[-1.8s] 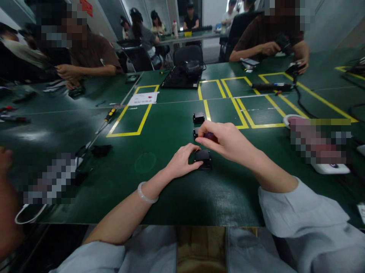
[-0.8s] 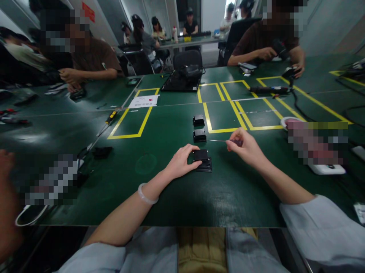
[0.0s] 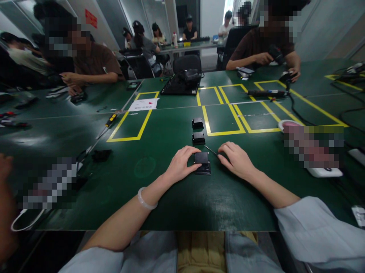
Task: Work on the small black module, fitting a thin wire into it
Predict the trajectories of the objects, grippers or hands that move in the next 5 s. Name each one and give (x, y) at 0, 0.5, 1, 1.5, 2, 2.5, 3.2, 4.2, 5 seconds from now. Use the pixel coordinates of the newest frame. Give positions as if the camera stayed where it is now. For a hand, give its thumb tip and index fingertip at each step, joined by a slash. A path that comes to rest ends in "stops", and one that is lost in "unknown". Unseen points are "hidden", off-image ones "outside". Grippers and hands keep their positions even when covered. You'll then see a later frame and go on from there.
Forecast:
flat black module cover: (201, 158) (205, 160) (208, 159) (211, 157) (210, 157) (210, 159) (209, 160) (208, 162) (206, 166)
black module base: (202, 168) (205, 169) (203, 167) (194, 164) (142, 155) (118, 153) (111, 155) stops
left hand: (201, 164)/(201, 154) (204, 167)/(204, 156) (205, 173)/(204, 152) (195, 170)/(196, 160) (140, 159)/(143, 151) (112, 156)/(118, 147) (102, 154)/(111, 143) (92, 173)/(94, 171) (200, 168)/(202, 158)
right hand: (219, 157)/(218, 154) (210, 167)/(206, 154) (213, 165)/(209, 155) (215, 163)/(212, 152) (214, 165)/(212, 153) (214, 165)/(211, 154) (214, 166)/(211, 155) (213, 168)/(209, 158) (212, 171)/(206, 161)

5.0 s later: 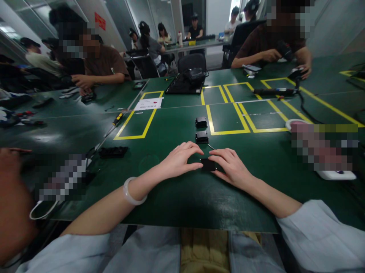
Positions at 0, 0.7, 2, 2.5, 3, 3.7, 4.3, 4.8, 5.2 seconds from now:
small screwdriver: (218, 153) (218, 153) (218, 153) (218, 153) (218, 153) (218, 153) (218, 153) (223, 155) (225, 156)
flat black module cover: (208, 165) (204, 173) hidden hidden (92, 178) stops
left hand: (202, 166)/(204, 157) (202, 173)/(201, 171) unknown
right hand: (214, 170)/(208, 160) (210, 177)/(202, 169) (213, 172)/(206, 162) (214, 172)/(206, 163) (214, 172)/(206, 163) (214, 172)/(206, 163) (221, 162)/(214, 152) (223, 159)/(224, 152) (226, 158)/(228, 157)

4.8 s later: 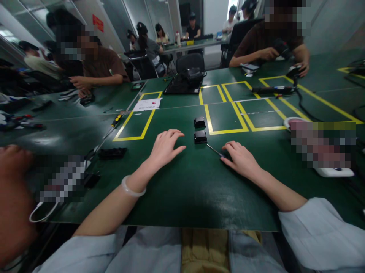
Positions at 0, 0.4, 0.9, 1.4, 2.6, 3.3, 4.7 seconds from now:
small screwdriver: (220, 155) (223, 155) (221, 161) (220, 160) (232, 148) (226, 133) (213, 144)
small black module: (200, 137) (200, 137) (201, 138) (200, 147) (203, 155) stops
small black module: (200, 122) (200, 122) (200, 126) (199, 136) stops
left hand: (184, 147)/(184, 137) (206, 125)/(206, 116) (205, 132)/(207, 131) (203, 142)/(205, 139) (204, 160)/(207, 148) stops
right hand: (222, 158)/(222, 152) (225, 157)/(226, 156) (224, 164)/(224, 162) (224, 164)/(225, 161) (234, 142)/(236, 144) (231, 127)/(229, 130) (212, 140)/(215, 145)

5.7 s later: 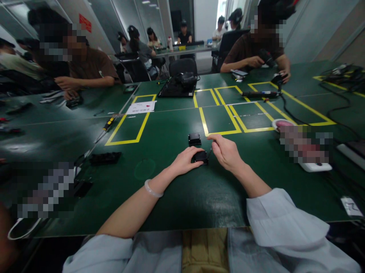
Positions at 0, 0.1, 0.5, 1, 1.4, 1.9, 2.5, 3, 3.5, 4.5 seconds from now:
small screwdriver: (213, 146) (213, 146) (210, 147) (210, 147) (211, 147) (210, 147) (210, 147) (210, 149) (210, 149) (202, 148)
right hand: (213, 144)/(206, 140) (213, 144)/(207, 139) (209, 145)/(203, 141) (207, 145)/(208, 146) (209, 144)/(206, 142) (208, 146)/(204, 145) (207, 144)/(207, 145) (207, 147)/(205, 143) (208, 147)/(207, 147) (202, 149)/(199, 148)

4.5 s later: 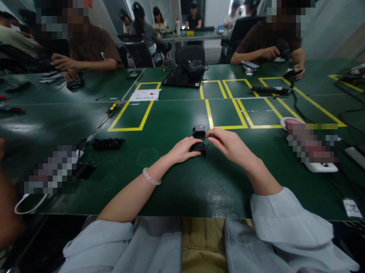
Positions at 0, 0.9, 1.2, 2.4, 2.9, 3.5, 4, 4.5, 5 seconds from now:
right hand: (210, 140)/(207, 139) (209, 135)/(212, 137) (212, 137)/(213, 138) (211, 138)/(210, 137) (212, 135)/(212, 135) (212, 136)/(213, 134) (216, 133)/(217, 135) (213, 134)/(216, 136) (214, 134)/(214, 136)

